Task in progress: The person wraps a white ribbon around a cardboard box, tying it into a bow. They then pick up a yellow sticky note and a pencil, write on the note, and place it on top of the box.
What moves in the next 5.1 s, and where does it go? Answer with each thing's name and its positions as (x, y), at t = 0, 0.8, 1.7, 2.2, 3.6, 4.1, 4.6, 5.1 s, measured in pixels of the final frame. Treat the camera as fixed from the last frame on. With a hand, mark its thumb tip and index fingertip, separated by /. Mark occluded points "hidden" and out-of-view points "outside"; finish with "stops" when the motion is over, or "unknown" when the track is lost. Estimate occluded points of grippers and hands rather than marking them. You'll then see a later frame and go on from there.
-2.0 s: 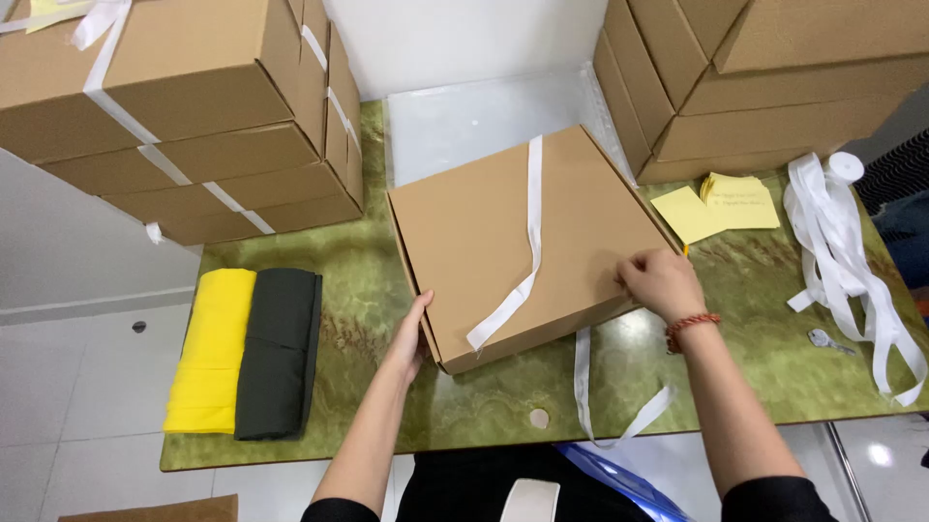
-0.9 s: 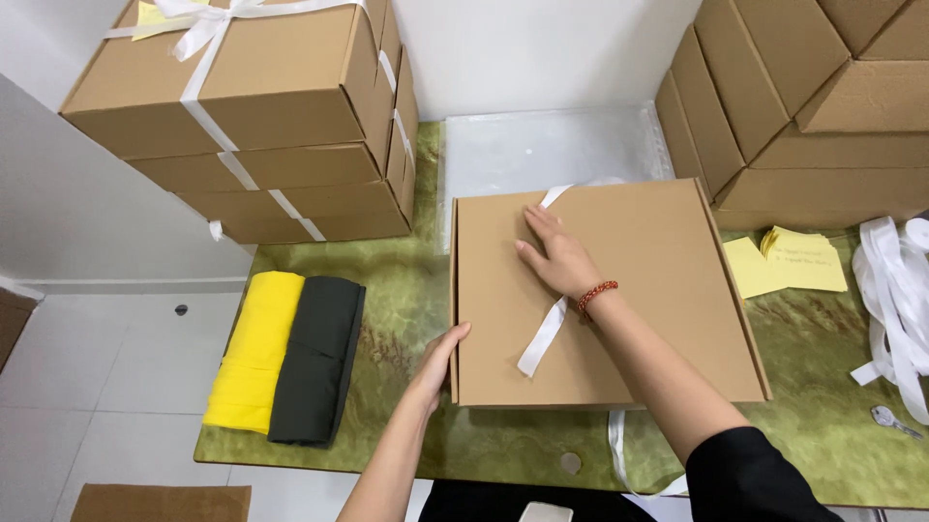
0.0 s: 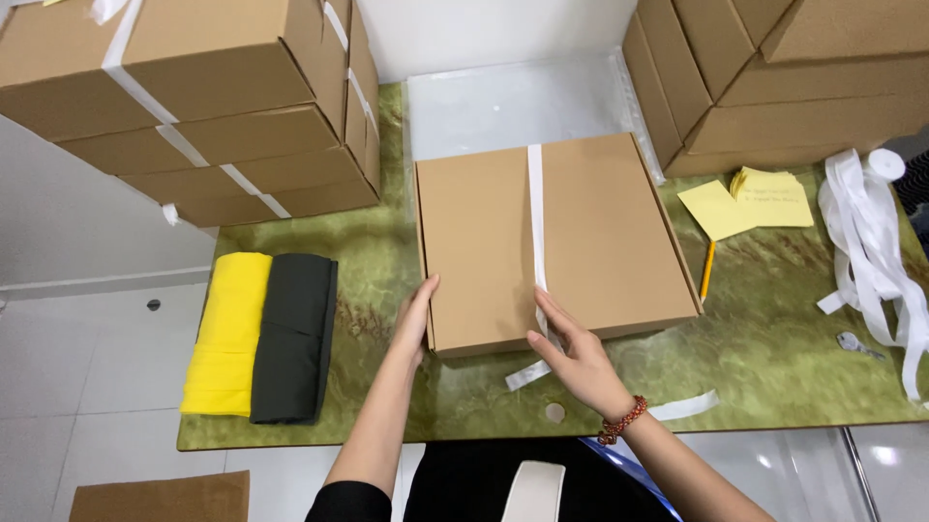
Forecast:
brown cardboard box: (549, 244) (550, 248) (550, 248) (565, 236) (557, 230) (557, 230) (557, 230) (551, 214)
white ribbon length: (539, 261) (540, 265) (538, 278) (564, 278) (544, 267) (539, 234) (532, 219) (528, 191)
left hand: (442, 265)/(431, 279) (546, 287)/(530, 260) (501, 355)/(497, 310) (480, 300)/(449, 312) (542, 324)/(552, 329) (543, 343)/(541, 318) (456, 263)/(410, 249) (527, 263)/(511, 225)
right hand: (531, 337)/(535, 294) (581, 385)/(588, 388) (552, 407)/(555, 416) (553, 409)/(557, 418) (602, 267)/(579, 245) (547, 233)/(539, 218) (537, 216)/(532, 208) (526, 177)/(525, 174)

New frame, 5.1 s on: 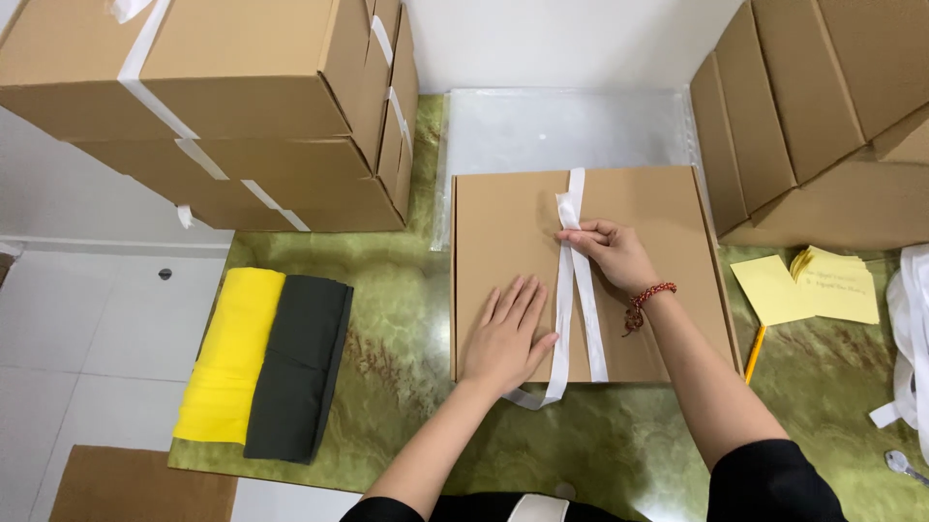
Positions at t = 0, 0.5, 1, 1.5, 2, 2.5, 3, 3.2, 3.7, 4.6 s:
brown cardboard box: (588, 273) (581, 253) (580, 242) (575, 247) (579, 248) (577, 258) (533, 309) (533, 309) (534, 295) (529, 290)
white ribbon length: (570, 258) (570, 227) (572, 206) (576, 221) (577, 248) (573, 276) (550, 323) (543, 326) (531, 323) (522, 334)
left hand: (558, 335)/(545, 288) (566, 331)/(567, 289) (573, 326)/(582, 280) (573, 327)/(577, 279) (576, 377)/(584, 313) (556, 339)/(570, 336) (522, 356)/(532, 359) (524, 356)/(528, 351) (521, 360)/(520, 350) (509, 357)/(508, 344)
right hand: (569, 236)/(567, 230) (559, 182)/(557, 178) (555, 154)/(549, 152) (642, 177)/(666, 141) (582, 288)/(597, 284) (572, 293)/(577, 293) (543, 326)/(541, 320) (533, 322)/(532, 312) (657, 358)/(689, 350) (646, 347)/(637, 346)

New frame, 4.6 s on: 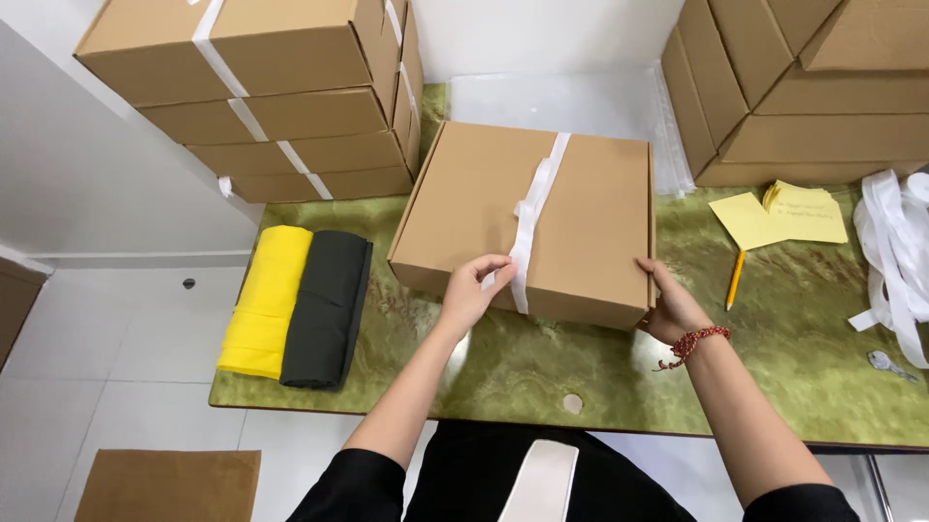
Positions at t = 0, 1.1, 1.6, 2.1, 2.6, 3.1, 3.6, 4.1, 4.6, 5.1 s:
brown cardboard box: (530, 220) (537, 218) (539, 230) (543, 235) (543, 235) (543, 235) (543, 235) (543, 235) (545, 228) (550, 241)
white ribbon length: (524, 232) (492, 217) (495, 229) (532, 223) (523, 227) (525, 222) (530, 214) (528, 209) (527, 226) (533, 221)
left hand: (515, 267)/(514, 259) (468, 278)/(477, 273) (487, 272)/(488, 271) (526, 250)/(527, 258) (519, 256)/(499, 243) (496, 291)/(488, 295) (531, 237)/(514, 226) (529, 241)/(518, 240) (436, 197)/(427, 231) (445, 205)/(435, 230)
right hand: (635, 256)/(631, 270) (645, 248)/(636, 265) (640, 281)/(634, 277) (651, 281)/(663, 260) (527, 255)/(525, 259) (539, 144)/(539, 147) (550, 150)/(554, 112) (554, 166)/(558, 148) (554, 153)/(546, 149) (558, 146)/(552, 141)

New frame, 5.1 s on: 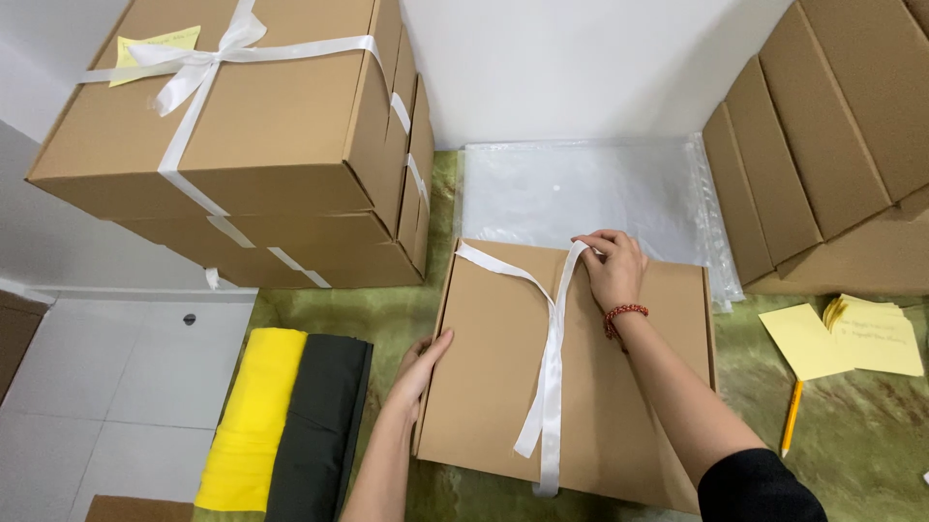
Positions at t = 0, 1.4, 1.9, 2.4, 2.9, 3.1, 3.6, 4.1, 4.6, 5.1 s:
brown cardboard box: (572, 368) (589, 383) stops
white ribbon length: (553, 348) (589, 394) (582, 411) (547, 401) (574, 384) (575, 386) (572, 380) (572, 389) (611, 424) (566, 367)
left hand: (451, 328)/(440, 339) (567, 419)/(542, 414) (586, 444)/(570, 430) (548, 359)/(533, 342) (578, 346)/(566, 343) (578, 347)/(569, 344) (582, 333)/(571, 336) (537, 314)/(535, 311) (546, 353)/(545, 354) (567, 370)/(571, 385)
right hand: (583, 248)/(575, 242) (619, 291)/(611, 281) (645, 332)/(636, 317) (610, 440)/(610, 423) (557, 477)/(578, 486) (554, 486)/(577, 496) (589, 443)/(588, 436) (635, 428)/(615, 426) (679, 309)/(652, 310) (538, 267)/(532, 276)

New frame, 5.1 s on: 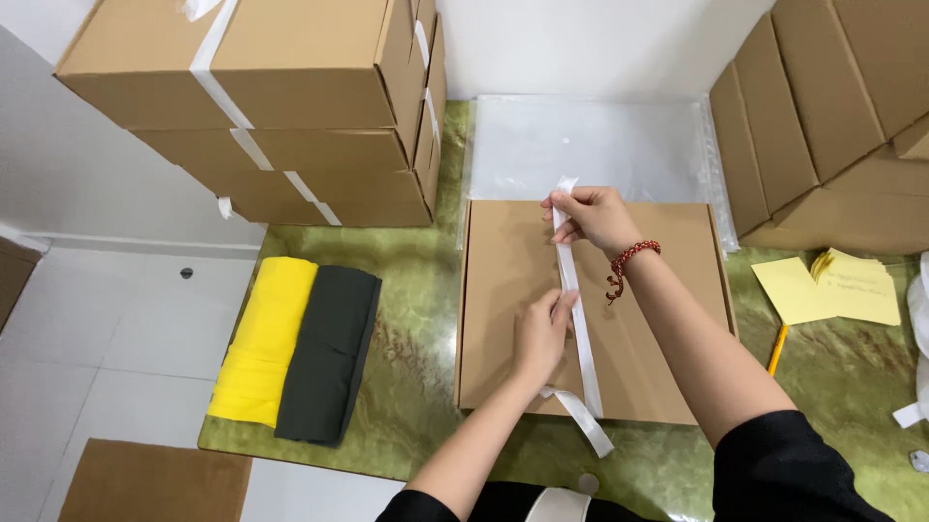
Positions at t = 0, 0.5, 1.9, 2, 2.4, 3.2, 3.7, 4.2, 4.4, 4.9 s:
white ribbon length: (572, 290) (590, 292) (595, 271) (593, 273) (599, 304) (589, 304) (595, 296) (586, 286) (589, 282) (581, 270)
left hand: (572, 293)/(575, 309) (592, 293)/(579, 315) (591, 299)/(580, 305) (593, 296)/(583, 293) (593, 286)/(587, 288) (597, 292)/(592, 296) (601, 301)/(596, 306) (593, 300)/(586, 300) (592, 298)/(586, 298) (585, 286)/(580, 290)
right hand: (551, 194)/(545, 204) (583, 245)/(586, 205) (679, 195)/(679, 190) (716, 206)/(716, 201) (630, 368)/(619, 361) (589, 270)/(596, 269) (599, 248)/(599, 251) (585, 220)/(588, 224) (592, 207)/(594, 213) (567, 196)/(572, 198)

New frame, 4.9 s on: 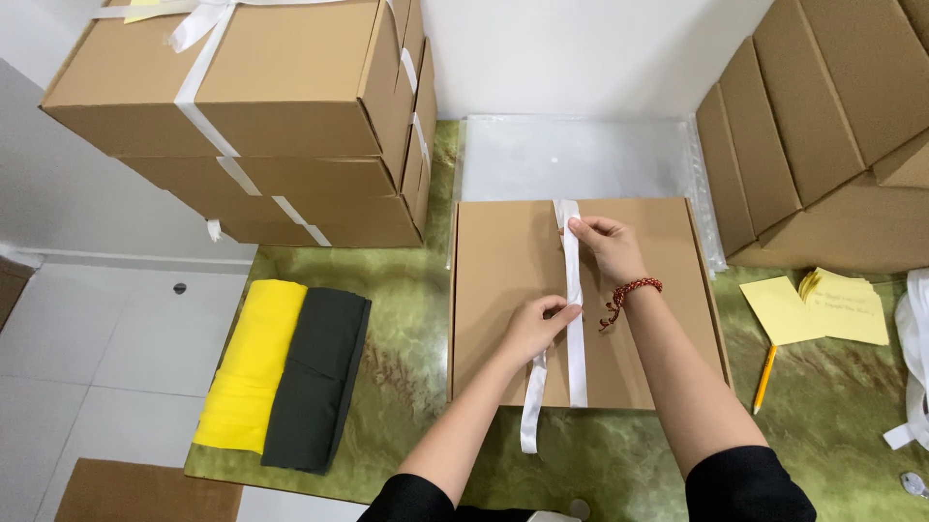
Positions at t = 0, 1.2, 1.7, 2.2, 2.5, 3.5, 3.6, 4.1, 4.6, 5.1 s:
white ribbon length: (573, 294) (577, 298) (572, 326) (568, 341) (567, 349) (549, 329) (550, 328) (561, 333) (574, 325) (570, 291)
left hand: (578, 310)/(573, 313) (580, 317)/(575, 317) (573, 352)/(565, 357) (569, 361)/(564, 363) (563, 365)/(564, 364) (522, 327)/(522, 327) (519, 321)/(518, 321) (537, 312)/(530, 308) (574, 339)/(567, 329) (565, 309)/(561, 310)
right hand: (558, 221)/(563, 222) (701, 283)/(729, 262) (706, 294)/(716, 290) (569, 321)/(576, 315) (571, 338)/(573, 342) (552, 320)/(549, 306) (557, 327)/(551, 304) (566, 327)/(559, 319) (584, 308)/(576, 304) (643, 279)/(661, 238)

